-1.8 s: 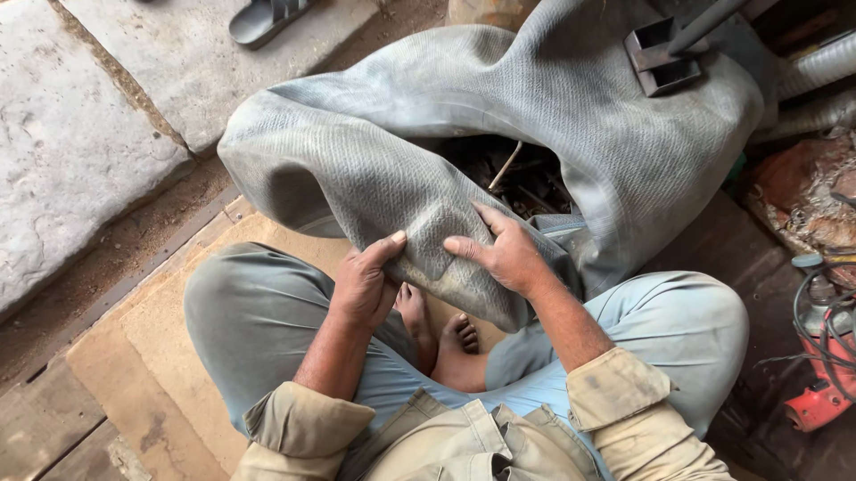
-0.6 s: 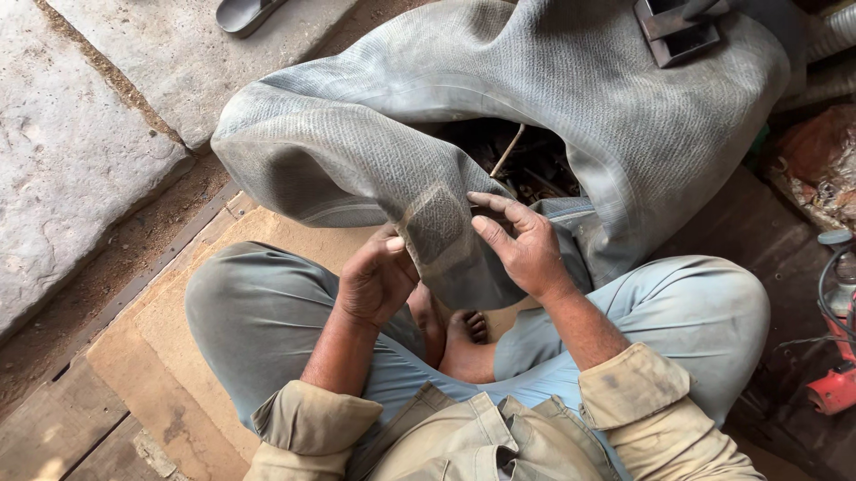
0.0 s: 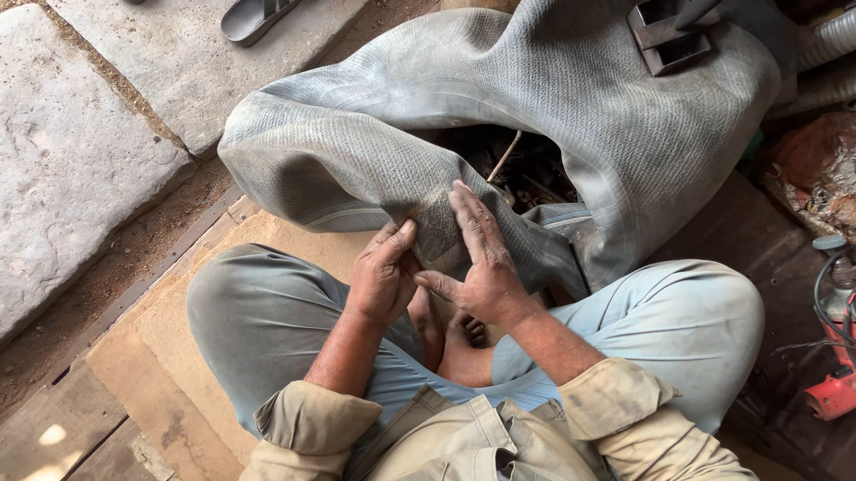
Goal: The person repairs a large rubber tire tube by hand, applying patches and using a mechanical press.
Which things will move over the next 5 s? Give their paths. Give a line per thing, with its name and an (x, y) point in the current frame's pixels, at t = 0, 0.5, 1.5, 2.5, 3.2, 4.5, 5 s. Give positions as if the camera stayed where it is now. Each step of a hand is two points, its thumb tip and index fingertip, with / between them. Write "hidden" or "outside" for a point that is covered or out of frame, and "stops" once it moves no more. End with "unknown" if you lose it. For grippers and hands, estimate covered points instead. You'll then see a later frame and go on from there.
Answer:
large gray rubber tire tube: (546, 94) (548, 95) (552, 93) (549, 88) (541, 84) (575, 87) (568, 88)
left hand: (405, 226)/(425, 207) (407, 225)/(416, 205) (408, 215)/(415, 224) (447, 233)/(436, 194) (456, 224)/(458, 186) (460, 210)/(457, 192) (547, 331)/(636, 332)
right hand: (418, 281)/(456, 193) (426, 258)/(456, 212) (430, 285)/(454, 227) (471, 235)/(477, 211) (470, 231)/(479, 209) (471, 215)/(485, 205) (520, 212)/(521, 216)

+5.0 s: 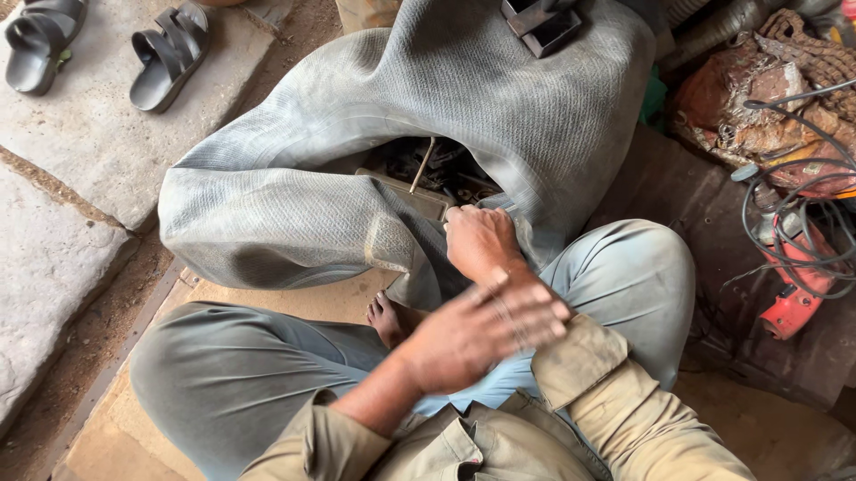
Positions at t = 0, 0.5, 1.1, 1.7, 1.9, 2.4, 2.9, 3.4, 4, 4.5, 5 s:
large gray rubber tire tube: (468, 100) (470, 103) (457, 108) (454, 109) (454, 111) (447, 113) (450, 115) (449, 113) (425, 108) (424, 106) (427, 113)
left hand: (491, 337)/(567, 320) (391, 295)/(345, 217) (376, 277)/(343, 217) (377, 268)/(353, 220) (377, 261)/(358, 218) (356, 264)/(367, 249) (362, 256)/(363, 252) (382, 278)/(372, 258) (370, 267)/(362, 264) (361, 271)/(363, 261) (373, 281)/(324, 221)
right hand: (454, 224)/(457, 227) (429, 233)/(435, 220) (390, 279)/(396, 249) (394, 262)/(398, 245) (395, 256)/(401, 250) (381, 274)/(395, 246) (379, 278)/(385, 259) (394, 268)/(400, 257) (381, 279)/(381, 253) (388, 267)/(395, 262) (392, 275)/(397, 265)

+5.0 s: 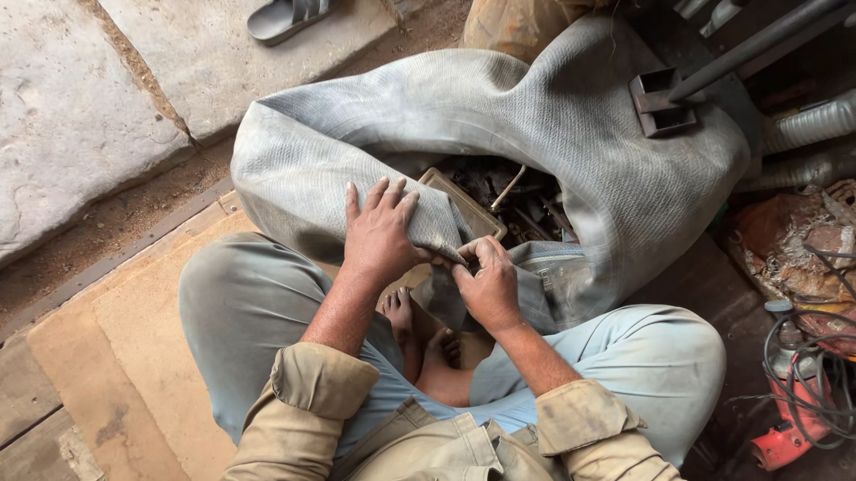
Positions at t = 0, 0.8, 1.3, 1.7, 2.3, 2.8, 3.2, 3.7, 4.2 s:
large gray rubber tire tube: (551, 131) (562, 133) (557, 137) (562, 141) (558, 141) (568, 147) (569, 146) (567, 145) (560, 142)
left hand: (434, 264)/(410, 193) (433, 269)/(414, 193) (362, 221)/(363, 165) (356, 206)/(345, 205) (417, 238)/(404, 207) (377, 252)/(378, 228) (368, 259)/(376, 248) (351, 244)/(358, 233) (360, 226)/(361, 215)
right hand: (455, 266)/(464, 258) (448, 259)/(458, 257) (453, 252)/(465, 245) (421, 307)/(457, 249) (435, 298)/(461, 253) (476, 242)/(502, 222) (481, 243)/(489, 246) (497, 234)/(498, 246) (497, 238)/(496, 250)

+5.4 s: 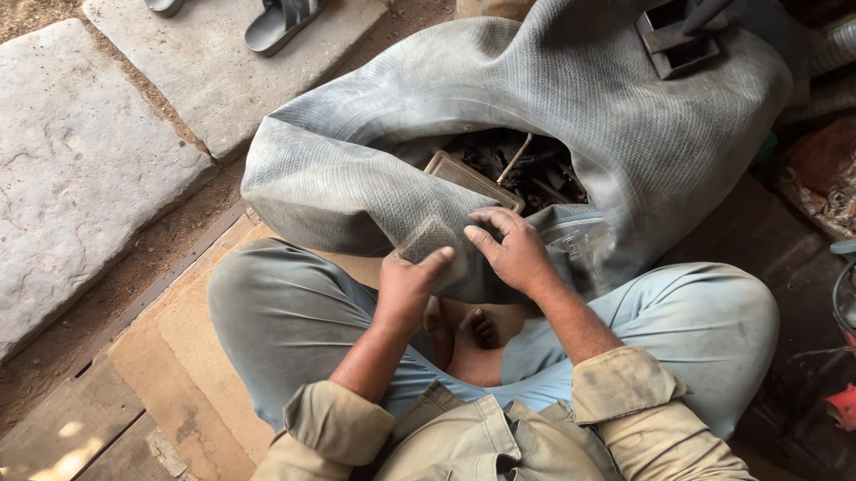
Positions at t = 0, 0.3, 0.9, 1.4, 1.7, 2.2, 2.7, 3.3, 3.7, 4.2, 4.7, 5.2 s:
large gray rubber tire tube: (559, 99) (563, 96) (565, 96) (559, 96) (559, 97) (560, 97) (567, 101) (551, 82) (572, 94) (596, 108) (599, 80) (589, 85)
left hand: (448, 249)/(447, 235) (433, 242)/(438, 237) (431, 241)/(437, 235) (434, 241)/(438, 234) (435, 242)/(439, 234) (434, 241)/(439, 236) (418, 229)/(431, 228) (475, 301)/(458, 298) (465, 200)/(471, 234) (335, 34)/(359, 42) (232, 83)/(251, 91) (435, 149)/(414, 170)
right hand: (470, 230)/(475, 215) (466, 240)/(465, 224) (455, 251)/(461, 232) (457, 234)/(460, 233) (452, 253)/(462, 234) (460, 250)/(462, 232) (473, 241)/(471, 229) (512, 232)/(518, 220) (612, 199)/(603, 194) (527, 314)/(519, 313) (619, 251)/(572, 225) (775, 263)/(785, 240)

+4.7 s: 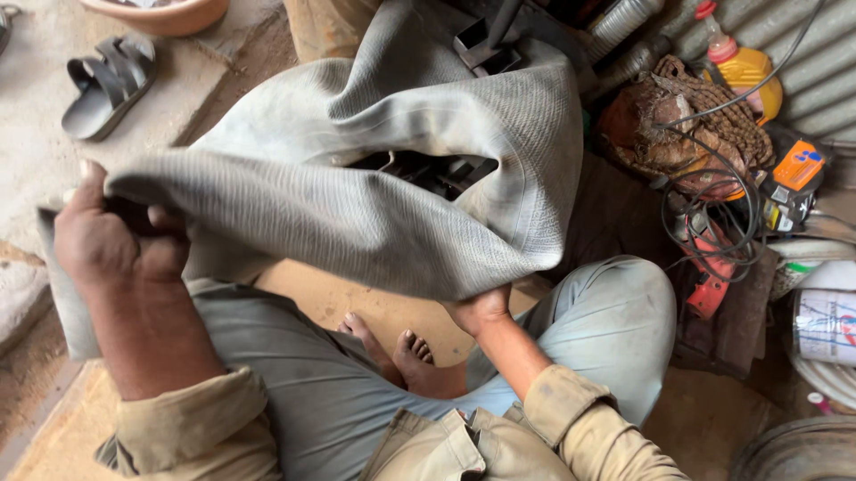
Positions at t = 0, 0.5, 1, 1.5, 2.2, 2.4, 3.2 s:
large gray rubber tire tube: (441, 114) (436, 119) (434, 115) (421, 105) (425, 117) (436, 121) (461, 135)
left hand: (85, 155)/(110, 161) (319, 191)/(303, 214) (326, 189)/(317, 210) (353, 222)/(313, 195) (351, 225)/(318, 200) (351, 222)/(315, 194) (354, 222)/(324, 199)
right hand: (498, 248)/(457, 237) (599, 227)/(602, 211) (448, 202)/(479, 150) (458, 221)/(482, 174) (412, 297)/(413, 309) (420, 316)/(421, 330) outside

